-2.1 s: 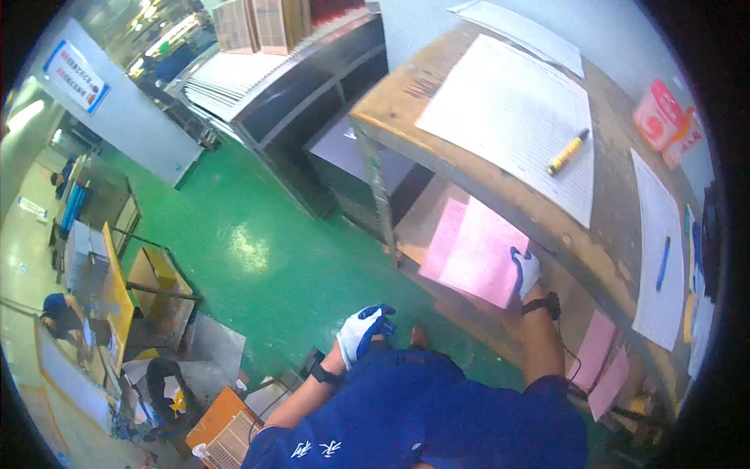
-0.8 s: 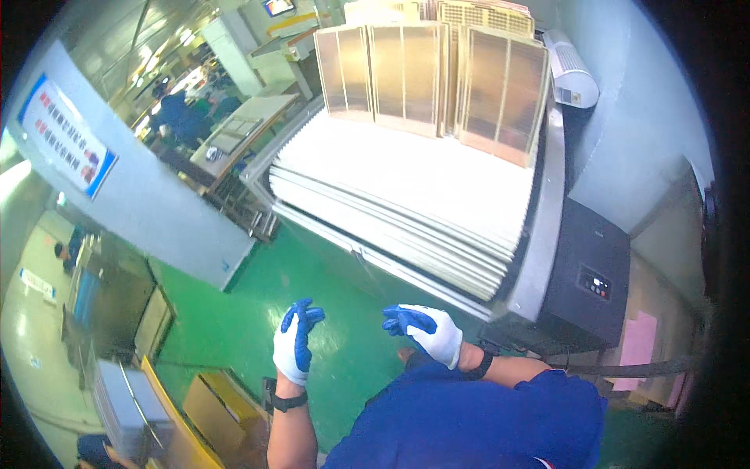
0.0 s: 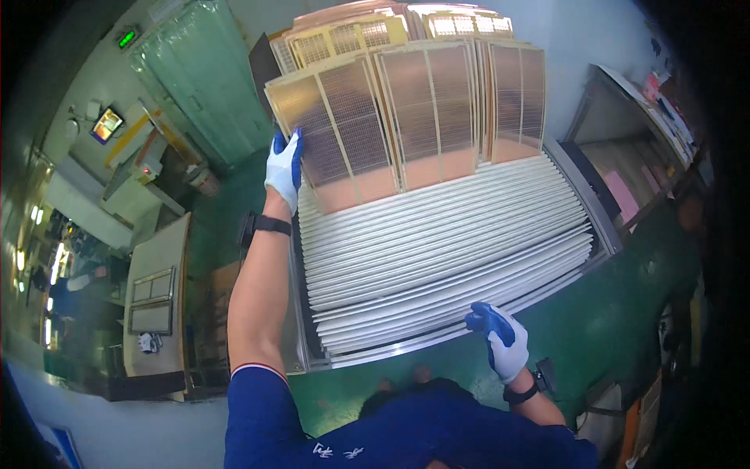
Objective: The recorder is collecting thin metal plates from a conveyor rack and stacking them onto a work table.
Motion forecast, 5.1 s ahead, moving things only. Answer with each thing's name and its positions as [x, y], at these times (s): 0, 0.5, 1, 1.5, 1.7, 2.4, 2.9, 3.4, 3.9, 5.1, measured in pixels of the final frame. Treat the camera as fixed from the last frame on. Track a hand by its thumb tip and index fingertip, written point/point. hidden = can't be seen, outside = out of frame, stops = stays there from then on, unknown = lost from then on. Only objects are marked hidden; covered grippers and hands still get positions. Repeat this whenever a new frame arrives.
bunch of copper grid plates: [336, 135] [347, 122] [352, 116] [305, 99] [226, 98] [314, 94] [373, 107] [345, 96] [396, 155] [460, 257]
left hand: [295, 132]/[291, 128] [319, 115]/[327, 108] [337, 113]/[345, 104] [283, 112]/[282, 95] [217, 128]/[212, 113] [287, 126]/[296, 122] [342, 121]/[348, 114] [282, 126]/[290, 120] [330, 165]/[332, 157] [455, 101]/[474, 107]
right hand: [485, 331]/[479, 308] [410, 356]/[418, 334] [357, 370]/[372, 351] [321, 325]/[346, 313] [306, 300]/[330, 281] [434, 137]/[482, 151] [415, 143]/[442, 136] [440, 110]/[450, 109] [385, 238]/[407, 227] [427, 296]/[451, 293]

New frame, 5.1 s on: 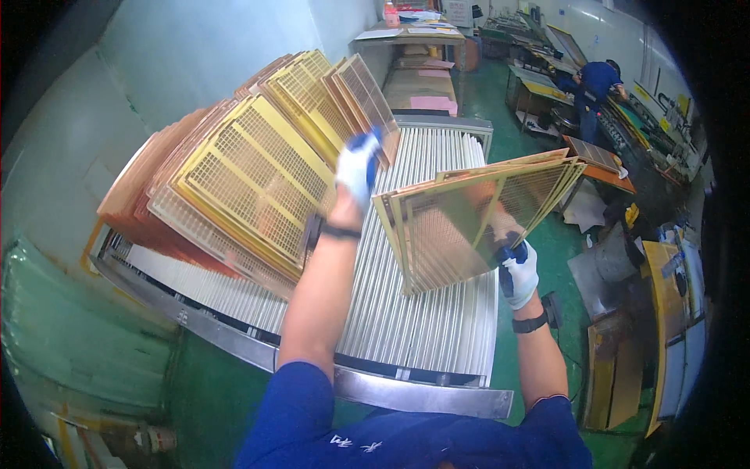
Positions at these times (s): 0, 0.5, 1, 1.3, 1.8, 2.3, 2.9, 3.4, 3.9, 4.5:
bunch of copper grid plates: [469, 223] [454, 226] [437, 196] [427, 208] [418, 211] [413, 218] [411, 219] [415, 226] stops
left hand: [374, 135]/[373, 134] [372, 101]/[359, 104] [360, 221]/[386, 204] [392, 250]/[389, 236] [376, 265]/[381, 267] [372, 283]/[376, 273] [363, 282]/[368, 286] [366, 286]/[371, 276] stops
right hand: [501, 249]/[500, 235] [498, 261]/[497, 252] [486, 242]/[486, 222] [472, 264]/[478, 234] [467, 284]/[468, 273] [459, 291]/[465, 270] [450, 300]/[458, 286] stops

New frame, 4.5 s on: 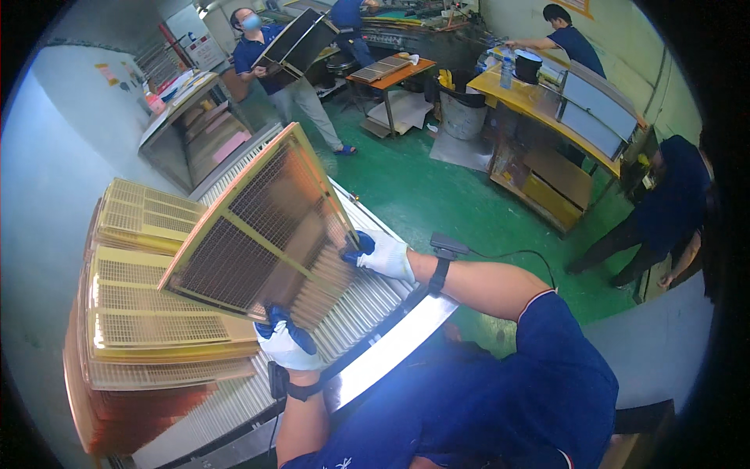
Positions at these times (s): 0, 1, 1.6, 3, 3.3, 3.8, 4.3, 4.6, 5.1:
bunch of copper grid plates: [264, 234] [297, 232] [265, 251] [458, 130] [436, 106] [412, 78] [400, 78] [398, 83] [388, 82]
left hand: [269, 309]/[271, 302] [295, 308]/[283, 299] [259, 304]/[272, 293] [379, 119]/[382, 128] [364, 106]/[373, 110] [363, 92]/[369, 97] [353, 87]/[355, 96] [360, 83]/[368, 87] [361, 63]/[365, 70]
right hand: [345, 260]/[340, 245] [366, 257]/[355, 248] [367, 274]/[351, 259] [476, 138]/[468, 141] [450, 113]/[442, 118] [423, 85]/[421, 88] [404, 82]/[403, 86] [397, 85]/[396, 90] [384, 85]/[384, 90]

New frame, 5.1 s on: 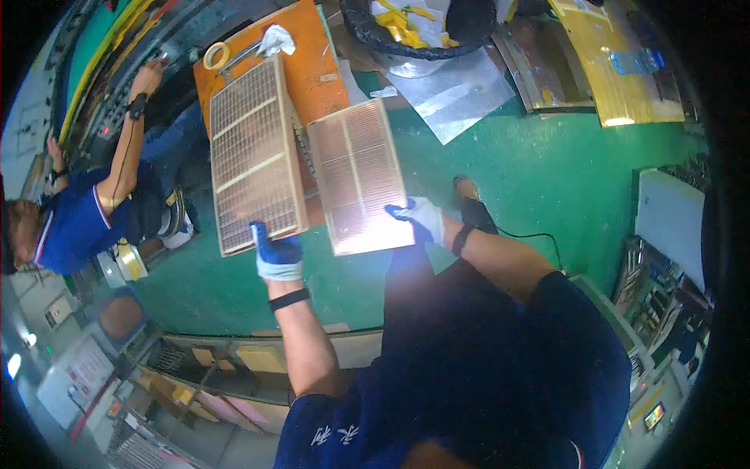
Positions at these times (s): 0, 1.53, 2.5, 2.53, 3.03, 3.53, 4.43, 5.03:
stack of long copper grid plates: [254, 158] [291, 164] stops
left hand: [256, 221]/[268, 207] [436, 368]/[439, 350] [608, 448]/[605, 443] [608, 448]/[604, 443] [592, 465]/[585, 467] outside outside outside
right hand: [391, 210]/[388, 207] [446, 267]/[450, 263] [579, 381]/[560, 383] [591, 385]/[573, 390] [627, 288]/[619, 287] [632, 370]/[625, 369] [627, 389]/[620, 390] [621, 415]/[614, 416]

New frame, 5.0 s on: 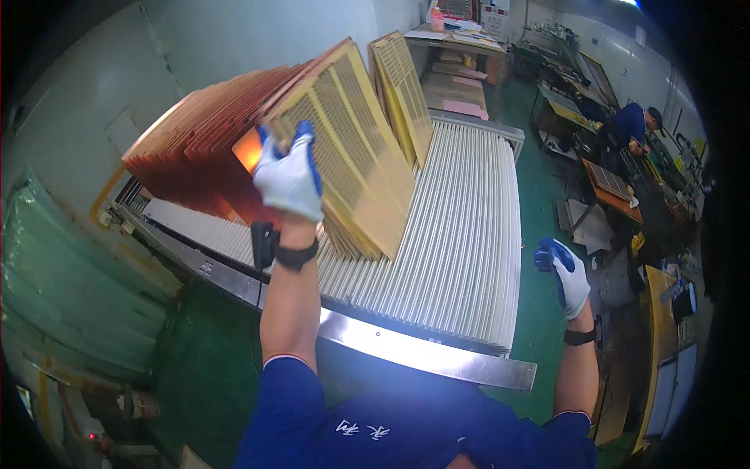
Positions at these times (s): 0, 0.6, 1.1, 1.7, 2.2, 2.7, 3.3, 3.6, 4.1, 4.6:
bunch of yellow grid plates: [348, 152] [523, 177] [513, 190] [500, 188] [476, 164] [463, 157] [557, 250] [561, 261] [580, 187] [559, 132]
left hand: [303, 128]/[298, 122] [478, 171]/[474, 145] [383, 58]/[345, 58] [400, 57]/[391, 63] [389, 182]/[421, 172] [416, 202]/[422, 195] [550, 225]/[548, 234] [557, 223]/[554, 232] [567, 161]/[573, 170] [544, 128]/[545, 133]
right hand: [553, 255]/[547, 241] [576, 187]/[557, 174] [557, 216]/[554, 215] [554, 220]/[552, 218] [540, 213]/[539, 198] [520, 235]/[521, 216] [589, 283]/[578, 276] [590, 268]/[577, 265] [603, 197]/[596, 195] [575, 133]/[570, 134]

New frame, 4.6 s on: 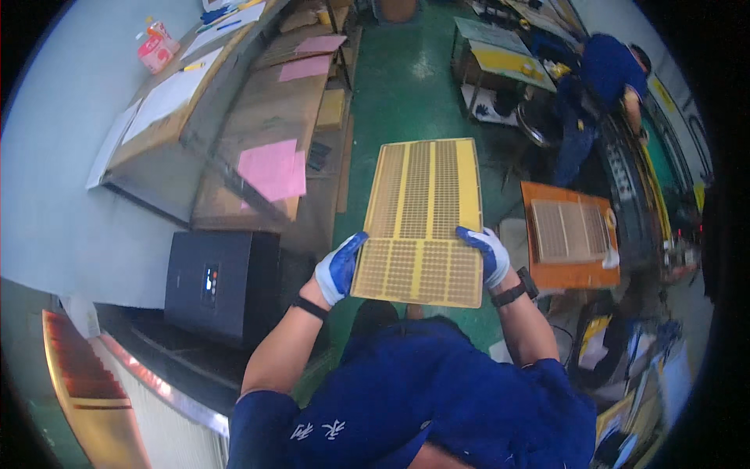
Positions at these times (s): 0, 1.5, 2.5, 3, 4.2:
bunch of yellow grid plates: [422, 223] [337, 45] [310, 71] [320, 74] [320, 74]
pink paper sheet: [305, 68] [299, 67] [304, 47] [307, 38] [314, 40]
left hand: [364, 244]/[378, 238] [331, 96]/[321, 99] [244, 74]/[237, 78] [314, 71]/[311, 73] [378, 125]/[376, 139]
right hand: [466, 233]/[453, 227] [352, 33]/[348, 40] [322, 66]/[328, 75] [322, 63]/[326, 71] [366, 97]/[346, 101]

